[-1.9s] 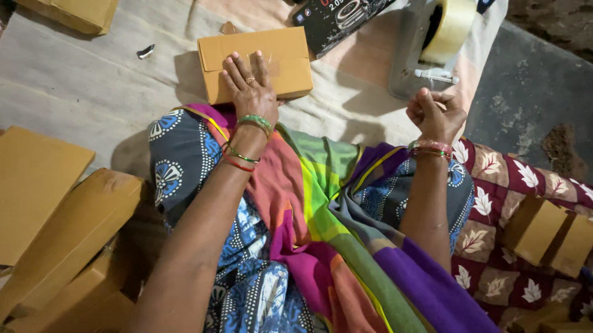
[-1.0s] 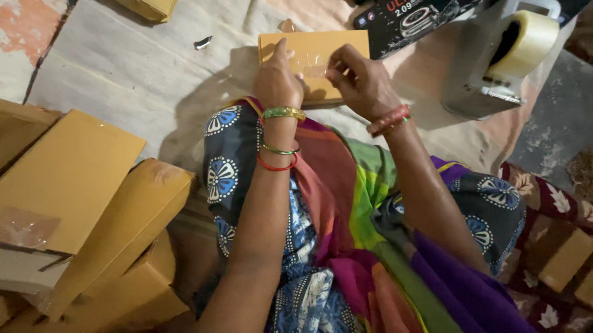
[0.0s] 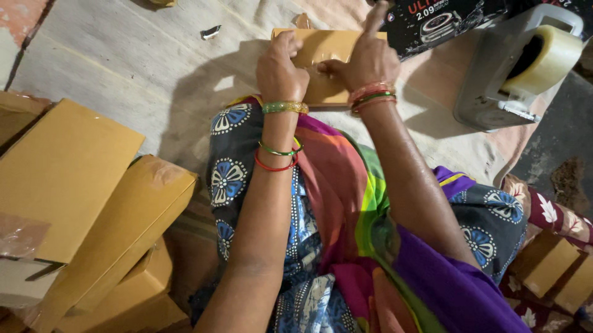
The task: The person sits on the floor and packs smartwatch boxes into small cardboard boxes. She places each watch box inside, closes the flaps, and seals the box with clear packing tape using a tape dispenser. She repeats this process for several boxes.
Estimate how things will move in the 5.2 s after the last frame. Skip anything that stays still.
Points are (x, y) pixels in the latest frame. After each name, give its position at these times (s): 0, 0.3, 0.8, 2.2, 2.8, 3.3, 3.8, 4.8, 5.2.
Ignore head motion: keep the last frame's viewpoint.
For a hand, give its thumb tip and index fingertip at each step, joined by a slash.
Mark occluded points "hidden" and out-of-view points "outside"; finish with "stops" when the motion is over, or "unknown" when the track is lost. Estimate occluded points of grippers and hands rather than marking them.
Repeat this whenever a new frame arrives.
small taped cardboard box: (329, 67) (324, 62) (329, 62) (340, 58) (339, 68) (334, 68) (332, 68) (326, 63) (329, 69)
left hand: (296, 64)/(292, 31) (297, 68)/(272, 42) (281, 56)/(270, 28) (294, 21)/(284, 7) (297, 31)/(283, 51) (292, 38)/(280, 45) (296, 37)/(283, 48) (286, 23)/(273, 13) (291, 31)/(288, 31)
right hand: (324, 67)/(380, 16) (351, 54)/(410, 22) (287, 39)/outside (387, 109)/(388, 81) (292, 60)/(311, 20) (320, 71)/(336, 34) (367, 88)/(396, 65) (379, 101)/(382, 72) (288, 69)/(304, 31)

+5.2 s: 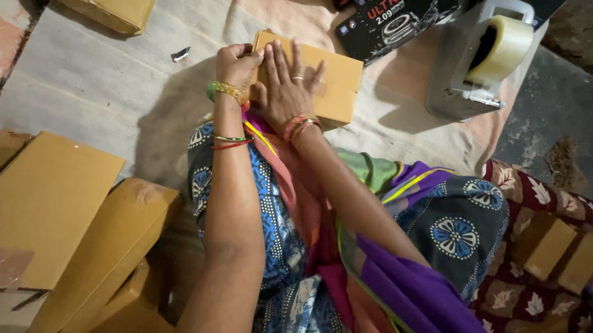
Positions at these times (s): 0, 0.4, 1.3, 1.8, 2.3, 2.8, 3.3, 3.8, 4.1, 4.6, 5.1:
small taped cardboard box: (306, 78) (303, 76) (303, 80) (487, 125) (481, 251) stops
strip of clear tape: (303, 76) (301, 77) (307, 82) (490, 135) hidden hidden hidden hidden hidden hidden hidden
black smartwatch box lid: (391, 24) (391, 24) (391, 24) (391, 24) (391, 24) (391, 24) (376, 33) (327, 93) (325, 86) stops
left hand: (265, 48)/(263, 48) (263, 49)/(260, 46) (263, 52)/(265, 44) (256, 30)/(256, 30) (242, 35)/(241, 31) (245, 41)/(244, 37) (256, 50)/(256, 49) (319, 70)/(309, 72) (373, 108)/(375, 72) (379, 131)/(372, 96) (378, 154)/(373, 105)
right hand: (263, 82)/(274, 46) (311, 81)/(326, 51) (343, 94)/(354, 77) (530, 182)/(534, 167) (553, 256)/(553, 253) (421, 66)/(436, 56) (359, 58)/(391, 44) (384, 99)/(401, 81) (417, 113)/(392, 103) (399, 114)/(380, 94) (391, 114)/(368, 91)

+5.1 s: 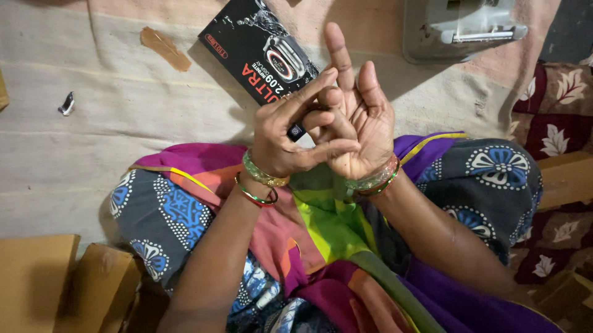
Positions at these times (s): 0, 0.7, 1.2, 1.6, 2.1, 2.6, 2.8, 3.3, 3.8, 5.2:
black smartwatch box lid: (262, 61) (262, 61) (262, 61) (262, 61) (252, 45) (277, 49) (268, 56) (274, 49) (329, 36) (330, 7)
white plastic box tray: hidden hidden hidden hidden hidden hidden (263, 52) (255, 51) (218, 48) (153, 47)
black ribbed watch strap: hidden hidden hidden hidden hidden hidden hidden hidden (204, 45) (252, 48)
white watch charger with cable: hidden hidden hidden hidden hidden hidden hidden hidden (241, 29) (222, 32)
smartwatch body: hidden hidden hidden hidden hidden hidden hidden hidden (270, 81) (245, 66)
left hand: (350, 144)/(326, 73) (344, 127)/(326, 74) (333, 108)/(328, 76) (323, 112)/(318, 68) (214, 34)/(210, 21) (258, 48)/outside (252, 50)/outside (223, 39)/(251, 18) (178, 8)/(210, 0) (46, 20)/outside
right hand: (373, 63)/(333, 33) (365, 62)/(321, 41) (366, 63)/(321, 44) (375, 51)/(322, 40) (270, 120)/(284, 39) (292, 108)/(296, 40) (284, 115)/(293, 39) (294, 103)/(295, 35) (318, 88)/(368, 8) (323, 67)/(326, 44)

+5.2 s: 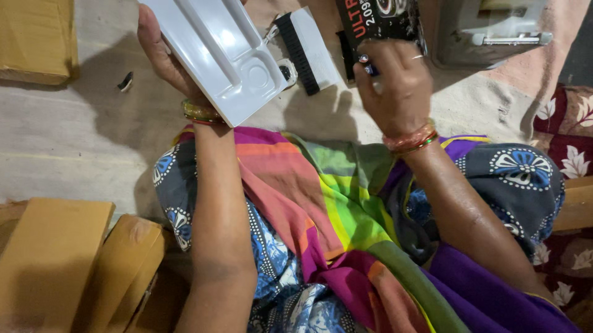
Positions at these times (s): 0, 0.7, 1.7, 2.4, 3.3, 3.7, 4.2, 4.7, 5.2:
black smartwatch box lid: (380, 20) (380, 20) (380, 20) (413, 4) outside stops
white plastic box tray: (218, 46) (245, 45) (292, 53) (265, 50) (328, 63) (269, 47) (253, 42) (238, 37) (249, 39)
black ribbed watch strap: (297, 54) (329, 37) (272, 39) (239, 42) (305, 24) hidden hidden hidden hidden
black watch strap with buckle: (346, 56) (346, 56) (346, 56) (346, 56) (302, 69) (239, 45) (215, 45) (195, 45) (216, 42)
white watch charger with cable: (272, 35) (272, 35) (272, 35) (272, 35) (272, 35) (278, 25) (289, 6) outside (232, 3)
left hand: (141, 18)/outside (180, 16)/(201, 5) (244, 26)/outside (194, 20)/(219, 14) (298, 45)/(346, 32) (192, 16)/(202, 15) unknown
right hand: (360, 73)/(366, 52) (348, 75)/(345, 64) (340, 77)/(339, 53) (366, 70)/(380, 27) (313, 91)/(326, 72) (356, 60)/(358, 44) (308, 78)/(290, 58) (326, 1)/outside outside

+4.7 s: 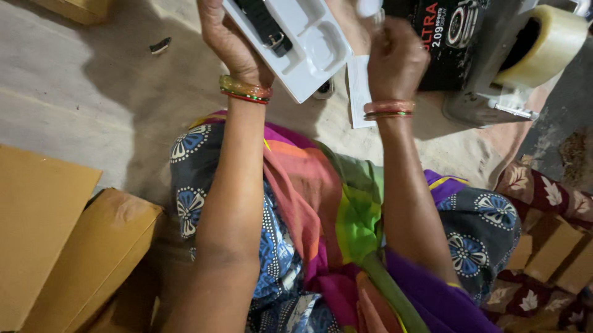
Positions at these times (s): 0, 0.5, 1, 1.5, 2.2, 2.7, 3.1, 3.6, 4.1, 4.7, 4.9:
white plastic box tray: (292, 32) (303, 38) (309, 30) (289, 23) (290, 21) (291, 21) (302, 26) (300, 28) (293, 24) (298, 25) (302, 25)
black watch strap with buckle: (264, 25) (288, 29) (284, 24) (261, 20) (263, 18) (267, 17) (281, 21) (277, 22) (268, 18) (274, 20) (279, 20)
white watch charger with cable: (371, 8) (328, 0) (331, 7) outside outside outside (327, 4) (327, 4) (317, 0) (320, 1) (325, 1)
smartwatch body: (323, 89) (323, 89) (323, 89) (327, 82) (383, 73) (376, 89) (365, 57) (333, 51) (327, 42) (333, 47) (336, 48)
white paper leaflet: (360, 91) (360, 91) (360, 91) (360, 91) (360, 91) (360, 91) (360, 91) (360, 91) (360, 91) (399, 58) (376, 30)
right hand: (375, 30)/(378, 25) outside (355, 9)/(364, 4) (322, 99)/(321, 74) (425, 70)/(380, 49) (406, 83)/(370, 65) (374, 58)/(377, 49) (346, 43)/(361, 54) (369, 91)/(392, 75) (410, 79)/(414, 72) (396, 55)/(409, 41)

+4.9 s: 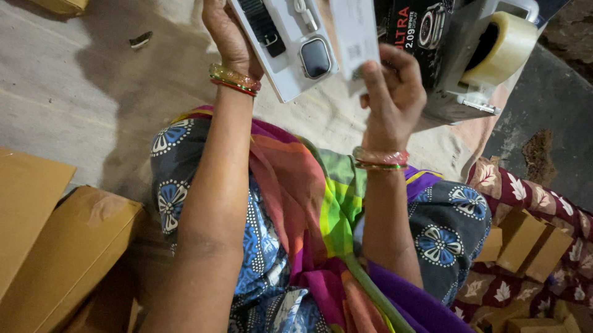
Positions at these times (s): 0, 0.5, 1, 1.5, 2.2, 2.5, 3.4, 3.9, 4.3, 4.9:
black smartwatch box lid: (417, 32) (413, 21) (420, 30) (300, 33) (289, 38) (304, 41) (397, 58) (501, 68) (446, 59) (359, 57)
white plastic box tray: (284, 33) (286, 35) (290, 38) (273, 45) hidden hidden hidden hidden hidden hidden
white paper leaflet: (354, 39) (286, 27) (289, 28) hidden hidden hidden hidden hidden hidden hidden
small cardboard box with loose flaps: (61, 6) (61, 6) (61, 6) (61, 6) (61, 6) (61, 6) outside (365, 97) (376, 117) (377, 120)
left hand: outside outside outside outside outside outside outside (300, 93)/(309, 84) (341, 107)/(301, 112) (313, 89)/(303, 65)
right hand: (370, 65)/(381, 53) (367, 38)/(399, 10) (385, 51)/(442, 9) (282, 57)/(318, 1) (270, 80)/(296, 10) (297, 84)/(332, 26) (407, 114)/(415, 95) (477, 126)/(504, 99) (450, 115)/(469, 99) (375, 112)/(368, 91)

